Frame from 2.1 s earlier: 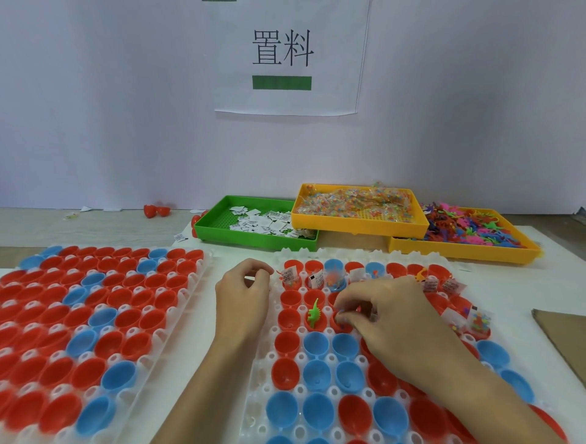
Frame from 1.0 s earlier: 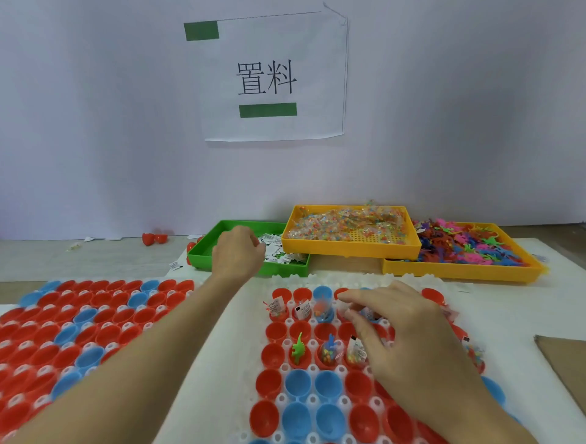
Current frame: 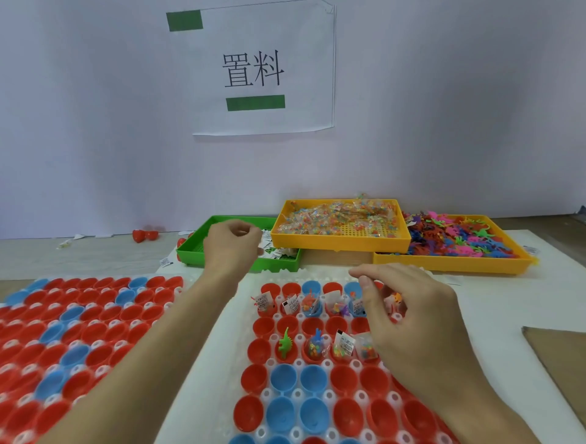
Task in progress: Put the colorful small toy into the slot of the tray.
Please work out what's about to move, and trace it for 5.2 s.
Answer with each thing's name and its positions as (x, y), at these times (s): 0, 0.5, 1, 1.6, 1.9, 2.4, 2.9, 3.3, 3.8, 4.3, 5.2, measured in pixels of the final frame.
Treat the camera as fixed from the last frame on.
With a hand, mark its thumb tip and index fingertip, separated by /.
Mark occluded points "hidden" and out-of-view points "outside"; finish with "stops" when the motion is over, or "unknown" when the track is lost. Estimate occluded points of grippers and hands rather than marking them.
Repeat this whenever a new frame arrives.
small white paper label: hidden (289, 306) (297, 311) (308, 318) (302, 325) (288, 334) (289, 336) (291, 332) (317, 340) (326, 327) (318, 340)
left hand: (254, 231)/(261, 232) (284, 302)/(301, 298) (297, 306)/(323, 291) (302, 314)/(305, 305) (298, 325)/(296, 324) (291, 323)/(296, 316) (283, 330)/(290, 333) (286, 322)/(294, 327) (316, 327)/(322, 319) (316, 340)/(319, 340) (312, 340)/(316, 343)
right hand: (361, 281)/(348, 271) (315, 317)/(300, 317) (316, 300)/(287, 308) (310, 318)/(299, 323) (303, 325)/(298, 326) (308, 336)/(296, 328) (324, 320)/(313, 317) (330, 315)/(318, 312) (322, 325)/(308, 319) (332, 317)/(314, 314) (326, 339)/(308, 334)

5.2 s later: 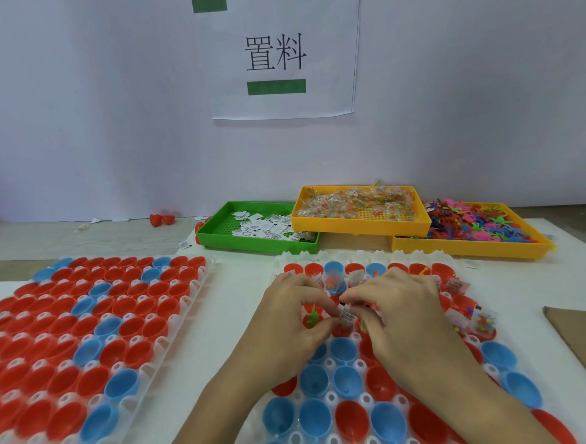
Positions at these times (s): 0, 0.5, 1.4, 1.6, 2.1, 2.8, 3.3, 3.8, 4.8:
left hand: (341, 313)/(346, 315) (341, 312)/(344, 315) (343, 312)/(347, 305) (349, 321)/(351, 311) (347, 312)/(351, 303) (348, 319)/(345, 307) (341, 305)/(343, 301) (341, 308)/(344, 304) (249, 271)/(271, 274)
right hand: (354, 313)/(337, 307) (359, 318)/(345, 304) (351, 321)/(336, 311) (350, 314)/(335, 307) (348, 318)/(335, 308) (346, 302)/(323, 289) (351, 310)/(335, 298) (353, 300)/(338, 287) (465, 226)/(471, 220)

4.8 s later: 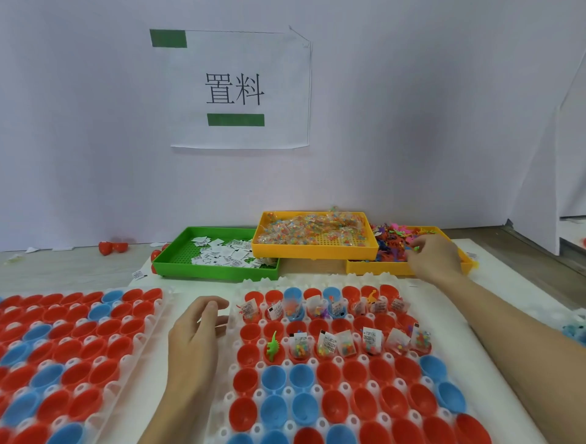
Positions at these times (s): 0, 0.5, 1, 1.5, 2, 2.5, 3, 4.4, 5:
small red-orange plastic toy: (408, 246) (404, 234) (254, 323) (244, 348) (249, 353) stops
clear packet of colorful beads: hidden hidden hidden hidden hidden hidden hidden (282, 304) (282, 319)
clear packet of colorful beads: hidden hidden hidden hidden hidden hidden hidden (253, 306) (241, 312)
left hand: (209, 302)/(232, 304) (214, 303)/(233, 308) (215, 302)/(234, 309) (213, 303)/(233, 311) (210, 304)/(231, 307) (211, 305)/(230, 308) (206, 292)/(219, 289) (250, 301)/(254, 291) (244, 304)/(237, 294)
right hand: (407, 249)/(412, 243) (413, 244)/(410, 240) (256, 320)/(244, 319) (237, 341)/(230, 339) (300, 233)/(296, 231) (292, 240)/(296, 237) (296, 211)/(293, 211) (287, 296)/(279, 296) (282, 319)/(279, 314)

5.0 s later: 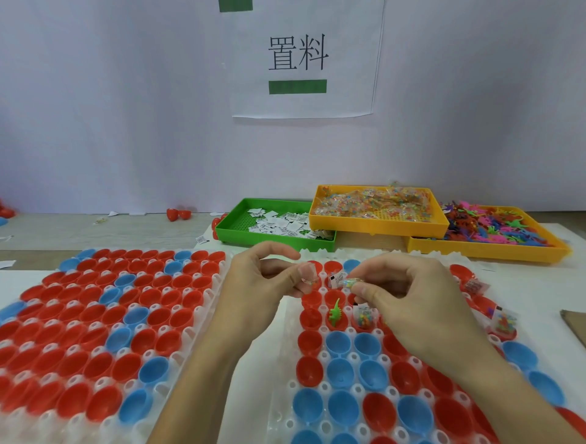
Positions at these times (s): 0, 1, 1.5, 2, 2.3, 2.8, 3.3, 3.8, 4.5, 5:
clear packet of colorful beads: (351, 285) (339, 313) (335, 317) stops
clear packet of colorful beads: (307, 275) (310, 308) (310, 317) (312, 315) (312, 316) (312, 315) (311, 315) (310, 312) (311, 317) (311, 317)
left hand: (311, 266)/(303, 258) (308, 304)/(305, 299) (313, 314)/(315, 307) (315, 309)/(317, 303) (316, 312)/(321, 306) (318, 309)/(322, 301) (313, 307)/(315, 290) (320, 317)/(323, 294) (284, 222)/(283, 219) (292, 230)/(290, 231)
right hand: (350, 285)/(349, 278) (348, 304)/(331, 299) (345, 312)/(332, 320) (345, 314)/(331, 322) (343, 312)/(332, 318) (345, 312)/(337, 324) (346, 306)/(341, 319) (345, 295)/(332, 303) (368, 276)/(353, 269) (372, 269)/(357, 260)

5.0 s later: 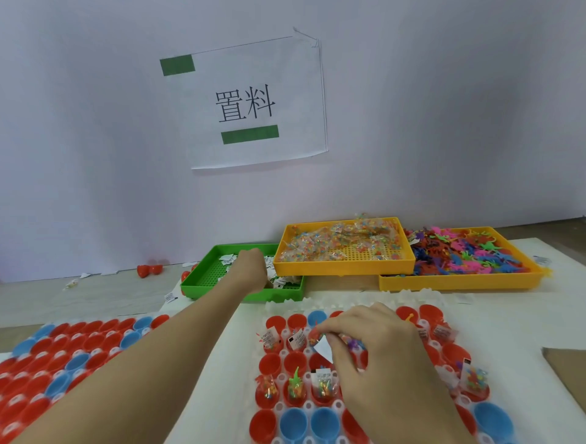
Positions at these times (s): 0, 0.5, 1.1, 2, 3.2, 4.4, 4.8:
small white paper label: (324, 348) (324, 349) (322, 353) (304, 358) hidden (296, 376) (295, 378)
small white paper label: hidden (263, 270) (277, 293) (249, 350) (254, 371) (262, 379) (263, 385)
left hand: (261, 278)/(260, 278) (254, 274)/(257, 266) (267, 292)/(270, 276) (252, 350)/(252, 339) (256, 363)/(261, 364) (266, 372)/(269, 369) (265, 377)/(264, 381)
right hand: (322, 335)/(306, 326) (322, 333)/(305, 324) (319, 331)/(308, 316) (310, 348)/(299, 349) (293, 373)/(278, 363) (304, 369)/(286, 368) (298, 364)/(280, 362)

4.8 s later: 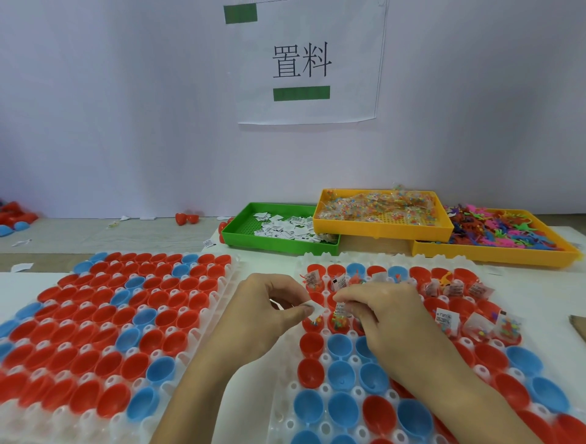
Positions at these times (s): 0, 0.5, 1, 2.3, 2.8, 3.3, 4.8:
left hand: (314, 306)/(316, 306) (308, 304)/(317, 306) (319, 307)/(325, 308) (309, 306)/(317, 300) (313, 303)/(326, 306) (325, 310)/(332, 312) (340, 313)/(345, 313)

